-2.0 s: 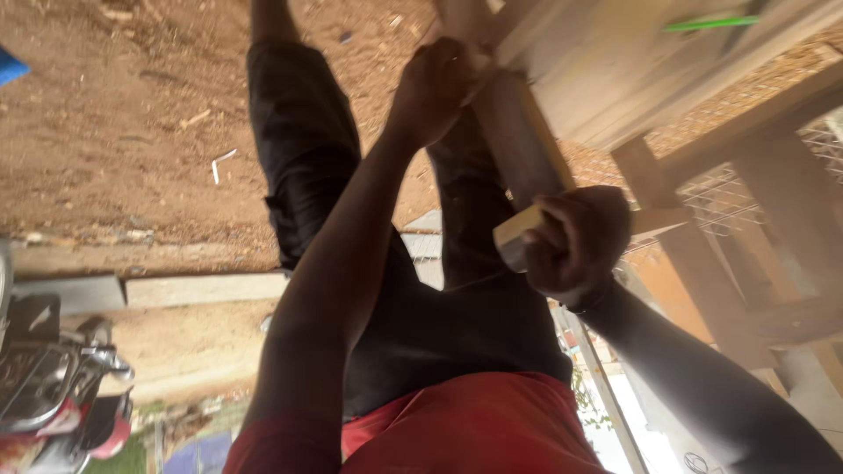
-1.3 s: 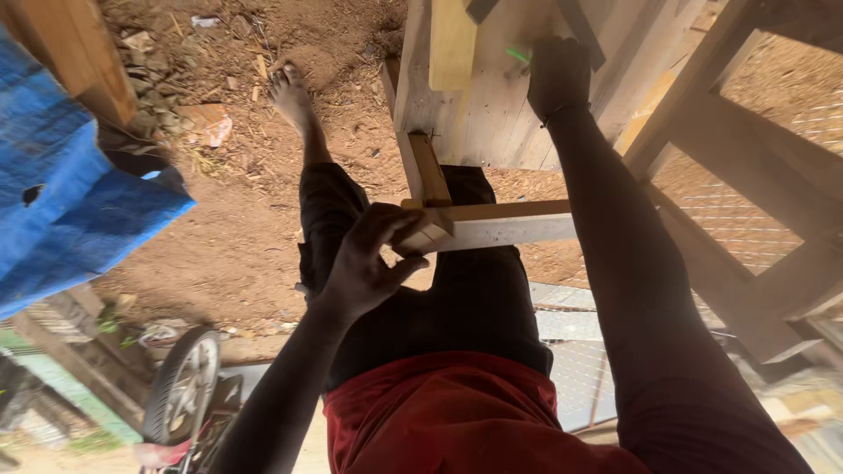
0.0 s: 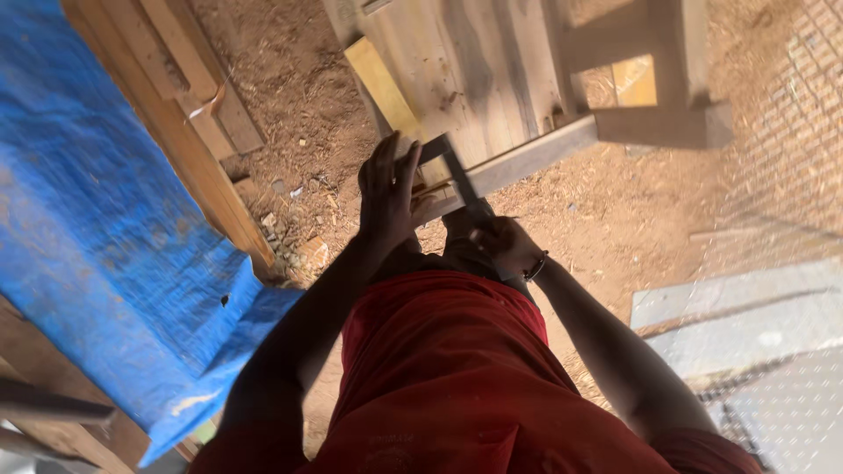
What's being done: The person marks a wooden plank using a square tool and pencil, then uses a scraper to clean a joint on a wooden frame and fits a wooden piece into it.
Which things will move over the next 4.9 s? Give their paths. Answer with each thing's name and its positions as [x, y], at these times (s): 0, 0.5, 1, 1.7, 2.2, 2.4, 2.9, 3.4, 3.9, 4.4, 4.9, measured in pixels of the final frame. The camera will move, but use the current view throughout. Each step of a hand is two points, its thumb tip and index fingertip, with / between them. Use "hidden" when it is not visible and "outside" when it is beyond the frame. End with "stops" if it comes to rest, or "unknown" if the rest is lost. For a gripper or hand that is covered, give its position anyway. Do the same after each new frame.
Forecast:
green pencil: hidden [495, 193] [482, 178] [473, 180] [471, 175] [470, 176] [469, 179] [469, 178] [476, 179] [465, 177] [465, 181]
metal try square: [458, 171] [461, 218] [454, 177] [455, 177] [455, 172] [453, 172] [452, 176] [454, 176] [460, 206] stops
left hand: [431, 197]/[412, 149] [437, 185]/[443, 159] [446, 193]/[449, 149] [443, 195]/[449, 142] [443, 193]/[446, 139] stops
right hand: [474, 231]/[477, 236] [481, 200]/[479, 197] [463, 188]/[467, 183] [461, 185]/[463, 193] [459, 186]/[460, 188] [458, 186]/[459, 189] [457, 186]/[457, 191] [457, 187]/[458, 191] [468, 184]/[467, 190] [469, 189]/[466, 174] [472, 185]/[469, 174]

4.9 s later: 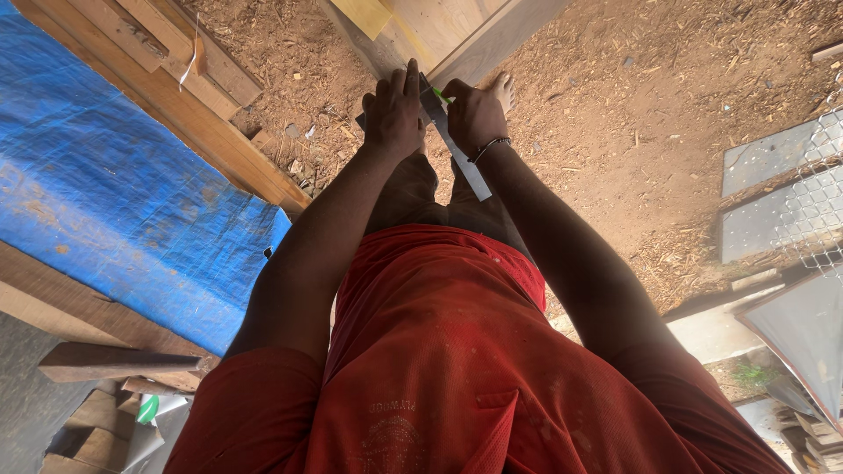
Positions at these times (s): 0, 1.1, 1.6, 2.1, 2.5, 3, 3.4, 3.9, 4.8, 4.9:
green pencil: [441, 97] [458, 90] [464, 98] [465, 101] [465, 101] [467, 108] [461, 105] [458, 105] [467, 142] [483, 137]
metal try square: [447, 130] [444, 129] [442, 130] [443, 131] [444, 131] [444, 129] [442, 130] [443, 130] [437, 97] [454, 90]
left hand: [418, 123]/[407, 58] [415, 123]/[406, 58] [413, 120]/[405, 56] [413, 122]/[404, 57] [415, 122]/[405, 57] [414, 123]/[405, 57] [414, 122]/[404, 57] [412, 119]/[404, 57] [412, 106]/[406, 57] [416, 115]/[412, 73]
right hand: [455, 98]/[447, 86] [454, 87]/[447, 86] [450, 96]/[442, 87] [451, 98]/[442, 90] [451, 96]/[442, 89] [459, 107]/[445, 101] [450, 99]/[441, 95] [443, 95]/[435, 92] [451, 124]/[448, 135] [464, 117]/[458, 129]

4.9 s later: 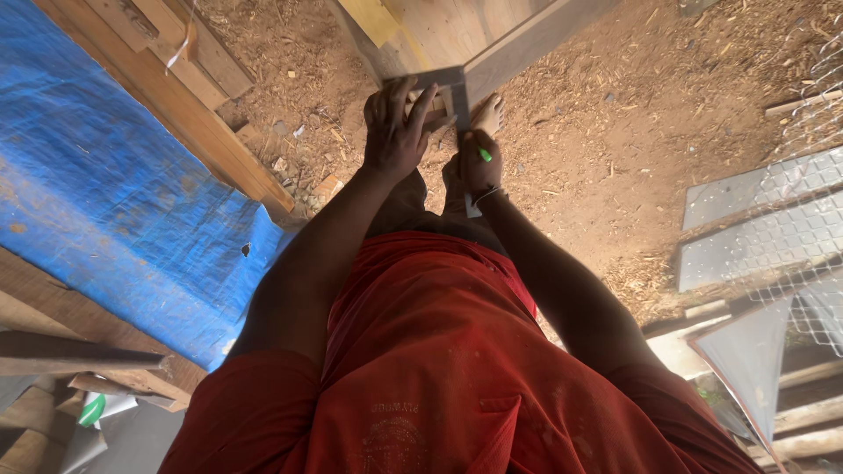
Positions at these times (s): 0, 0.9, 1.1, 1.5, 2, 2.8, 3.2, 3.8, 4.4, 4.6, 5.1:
small wooden block: [432, 108] [412, 149] [402, 172] [419, 161] [370, 206] [399, 257] [452, 214] [354, 201] hidden hidden hidden
green pencil: [483, 153] [508, 19] [507, 36] [484, 15] [409, 142] [458, 168] [486, 154] [437, 148] [410, 122] [366, 153] [332, 178]
metal try square: [461, 105] [501, 6] [498, 13] outside stops
left hand: [424, 124]/[427, 84] [419, 164]/[406, 152] [409, 188]/[394, 177] [414, 179]/[405, 165] [391, 221]/[355, 205] [428, 264]/[374, 248] [476, 233]/[422, 184] [365, 213]/[343, 183] [332, 204]/[341, 179] [322, 202]/[334, 193] [311, 208]/[314, 190]
right hand: [468, 132]/[460, 143] [500, 26]/[502, 32] [508, 33]/[516, 39] [488, 18]/[492, 11] [396, 144]/[396, 136] [422, 166]/[423, 168] [458, 156]/[454, 155] [429, 147]/[418, 145] [413, 150]/[418, 147] [379, 164]/[380, 162] [335, 186]/[341, 174]

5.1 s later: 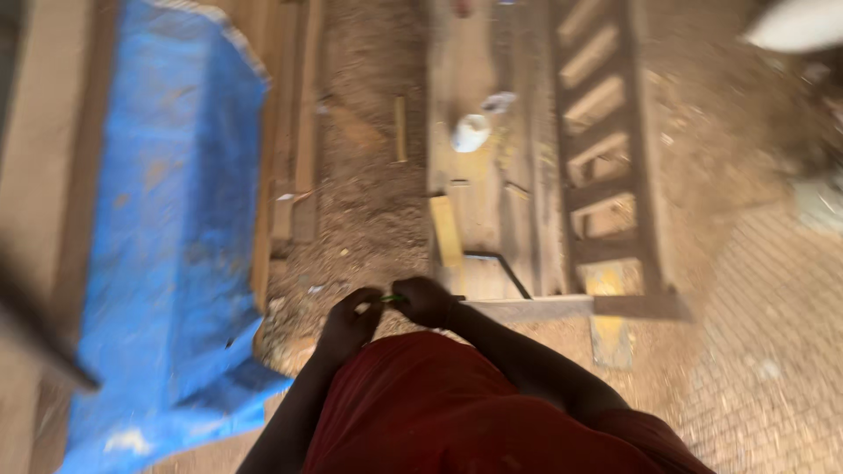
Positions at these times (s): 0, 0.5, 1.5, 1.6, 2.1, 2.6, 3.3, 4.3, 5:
small wooden block: hidden hidden [492, 305] [495, 309] [481, 308] [433, 332] hidden outside outside
green pencil: [391, 299] [451, 285] [524, 288] [527, 291] [511, 281] [451, 295] [342, 366] outside outside
left hand: [375, 307]/[381, 298] [435, 288]/[439, 284] [499, 291]/[503, 282] [501, 294]/[505, 284] [484, 294]/[484, 282] [428, 314]/[428, 302] [338, 394]/[338, 386] outside outside
right hand: [391, 305]/[397, 300] [468, 287]/[465, 286] [536, 375]/[540, 380] [528, 361]/[532, 366] [539, 315]/[547, 315] [499, 340]/[507, 337] [413, 334]/[408, 321] [253, 362]/[259, 347] outside

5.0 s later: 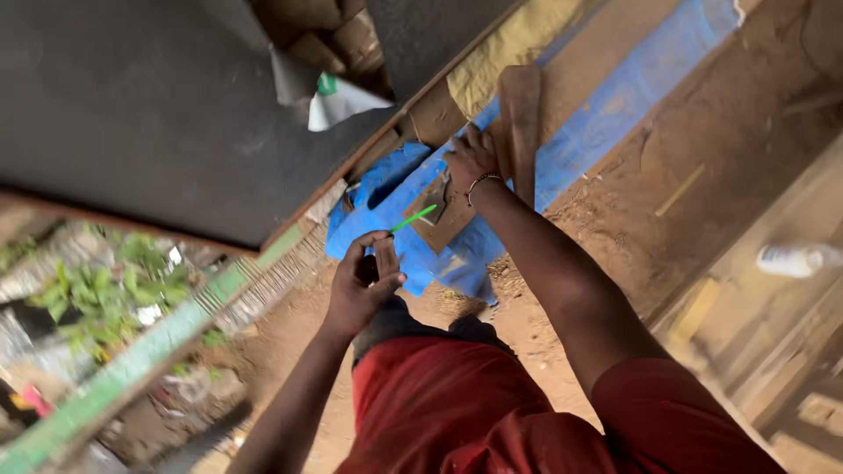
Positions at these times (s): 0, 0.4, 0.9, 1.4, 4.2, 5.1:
small wooden block: [386, 257] [514, 248] [717, 447] [789, 432] hidden outside
green pencil: [414, 219] [606, 243] outside [839, 460] outside outside
wide-bladed scraper: [444, 188] [592, 394] outside outside outside outside
left hand: [406, 273]/[389, 234] [509, 273]/[526, 230] [721, 470]/[732, 440] [806, 442]/[805, 425] outside outside
right hand: [450, 158]/[447, 149] [506, 236]/[511, 224] outside outside outside outside

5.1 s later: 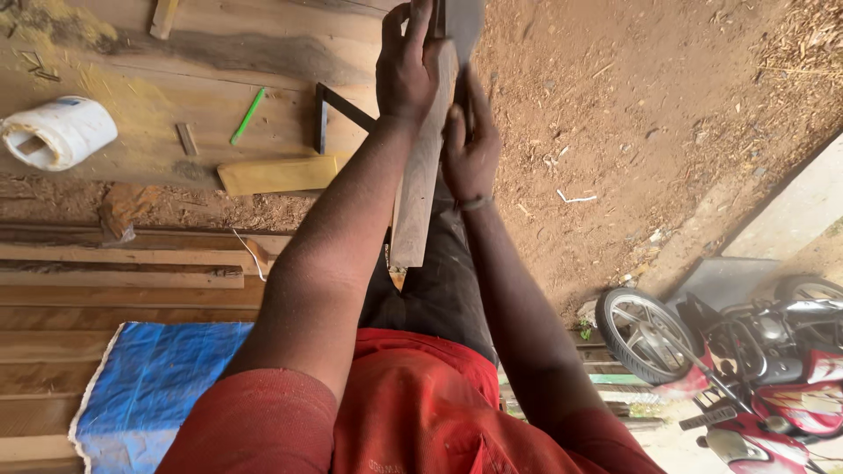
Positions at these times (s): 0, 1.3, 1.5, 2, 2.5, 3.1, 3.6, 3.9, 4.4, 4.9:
small wooden block: [436, 20] outside outside outside outside outside outside outside outside [301, 340]
wide-bladed scraper: [464, 63] [463, 33] [468, 19] [485, 37] [478, 47] [490, 57] [466, 55] [487, 41] [539, 203] [323, 229]
left hand: [435, 32]/outside [446, 19]/outside [451, 21]/outside [454, 23]/outside [458, 31]/outside [448, 20]/outside [450, 18]/outside [452, 18]/outside outside [329, 342]/[283, 334]
right hand: [454, 110]/[471, 66] [452, 95]/[476, 49] [451, 84]/[476, 36] [481, 96]/[485, 47] [456, 95]/[488, 46] [482, 115]/[497, 56] [456, 88]/[478, 32] [472, 110]/[495, 58] [536, 247]/[546, 208] [349, 259]/[366, 268]

